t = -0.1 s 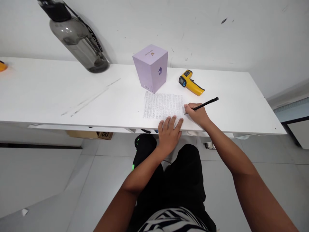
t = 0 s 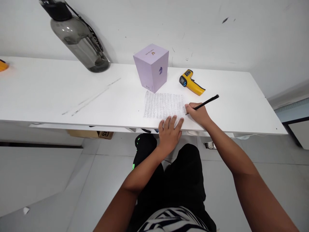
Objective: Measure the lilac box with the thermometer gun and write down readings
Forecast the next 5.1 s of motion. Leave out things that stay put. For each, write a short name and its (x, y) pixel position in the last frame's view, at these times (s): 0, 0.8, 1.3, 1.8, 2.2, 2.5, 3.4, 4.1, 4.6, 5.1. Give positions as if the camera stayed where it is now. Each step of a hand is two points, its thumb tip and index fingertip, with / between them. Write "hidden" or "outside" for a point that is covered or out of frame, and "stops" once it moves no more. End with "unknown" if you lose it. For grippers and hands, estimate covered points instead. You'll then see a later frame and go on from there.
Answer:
black pen: (202, 104) (206, 106) (207, 104) (207, 103) (207, 104) (208, 103) hidden (177, 97) stops
yellow thermometer gun: (191, 83) (191, 83) (191, 83) (191, 83) (191, 83) (191, 83) (191, 83) (191, 83) (190, 82) (192, 67)
left hand: (179, 128)/(182, 118) (176, 126)/(181, 117) (176, 126)/(181, 116) (180, 130)/(181, 119) (155, 131)/(151, 126) (155, 130)/(152, 126) (148, 151)/(147, 146) (169, 130)/(168, 117) (162, 107)/(154, 97) (159, 79)/(136, 64)
right hand: (183, 104)/(191, 113) (193, 92)/(186, 102) (193, 89)/(187, 100) stops

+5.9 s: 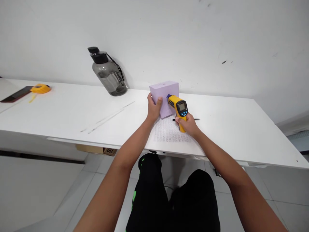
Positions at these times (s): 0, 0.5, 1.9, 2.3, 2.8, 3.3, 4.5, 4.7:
yellow thermometer gun: (180, 110) (180, 110) (195, 101) (196, 104) stops
left hand: (160, 97)/(153, 92) (162, 99)/(155, 91) (168, 100)/(149, 87) (173, 157)/(172, 154) (161, 150)/(160, 149) (161, 150)/(159, 149) (161, 150)/(159, 150) (167, 153)/(166, 151)
right hand: (173, 118)/(177, 117) (174, 118)/(177, 117) (194, 108)/(199, 98) (194, 110)/(199, 103) stops

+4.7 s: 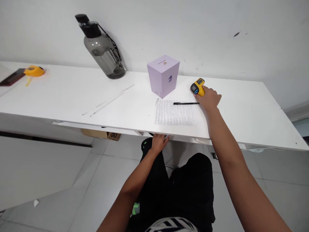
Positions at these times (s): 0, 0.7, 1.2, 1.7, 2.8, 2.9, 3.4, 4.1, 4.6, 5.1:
black pen: (187, 103) (187, 103) (222, 118) (214, 115) (210, 114) (210, 114) (211, 113) (215, 114) (217, 114) (218, 114)
left hand: (167, 137)/(166, 136) (197, 139)/(193, 125) (198, 135)/(193, 124) (198, 133)/(194, 122) (199, 133)/(194, 122) (199, 133)/(194, 122) (198, 133)/(194, 123) (198, 133)/(194, 123) (191, 140)/(190, 132) (163, 135)/(160, 132)
right hand: (196, 95)/(201, 87) (192, 103)/(187, 104) (208, 105)/(198, 115) (195, 110)/(200, 120) (193, 113)/(199, 121) (193, 113)/(199, 121) (194, 112)/(200, 120) (199, 111)/(203, 119) stops

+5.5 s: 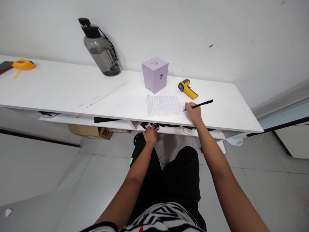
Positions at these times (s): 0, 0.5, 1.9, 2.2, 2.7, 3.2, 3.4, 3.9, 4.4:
black pen: (198, 105) (199, 105) (200, 104) (189, 109) (173, 103) (171, 102) (169, 101) (168, 102) (190, 99)
left hand: (156, 129)/(153, 126) (155, 129)/(152, 125) (158, 127)/(160, 125) (174, 123)/(174, 122) (178, 97)/(173, 99) (175, 101)/(176, 98) (173, 99)/(175, 94) (171, 99)/(172, 94) (177, 90)/(177, 83)
right hand: (186, 103)/(187, 110) (185, 102)/(187, 110) (186, 96)/(186, 107) (183, 99)/(181, 103) (185, 91)/(185, 89) (182, 90)/(186, 87) (183, 89)/(187, 85) (183, 89)/(188, 83) (181, 88)/(181, 94)

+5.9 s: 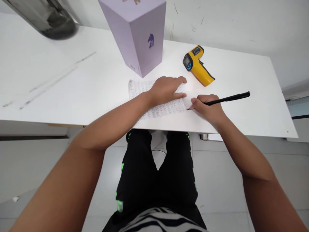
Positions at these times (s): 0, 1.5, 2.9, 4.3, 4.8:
black pen: (220, 101) (227, 100) (179, 88) stops
yellow thermometer gun: (197, 65) (197, 65) (214, 22) (143, 50) (144, 51)
left hand: (184, 95)/(184, 84) (182, 92)/(185, 80) (150, 37)/(123, 21) (124, 19)/(122, 14) (121, 11)/(123, 6)
right hand: (187, 98)/(198, 110) (196, 89)/(196, 104) (178, 27)/(185, 25) (143, 60)/(137, 64) (142, 59)/(139, 62)

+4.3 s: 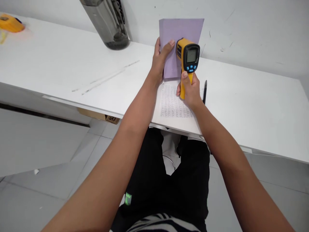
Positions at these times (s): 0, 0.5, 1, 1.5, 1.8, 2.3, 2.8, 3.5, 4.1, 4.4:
black pen: (205, 94) (205, 94) (205, 94) (205, 94) (205, 94) (223, 93) (230, 89) (228, 90) stops
yellow thermometer gun: (187, 63) (187, 64) (223, 46) (219, 73) (221, 75) stops
left hand: (174, 41)/(170, 37) (173, 36)/(172, 33) (193, 50)/(181, 34) (201, 72)/(196, 70) (193, 90)/(194, 82) (195, 94)/(197, 86) (195, 100)/(199, 97) stops
right hand: (184, 70)/(172, 73) (182, 69)/(174, 72) (219, 59)/(215, 52) (215, 78)/(216, 80) (206, 87)/(200, 83) (209, 93)/(216, 97) (207, 81)/(210, 97) (205, 86)/(210, 97) stops

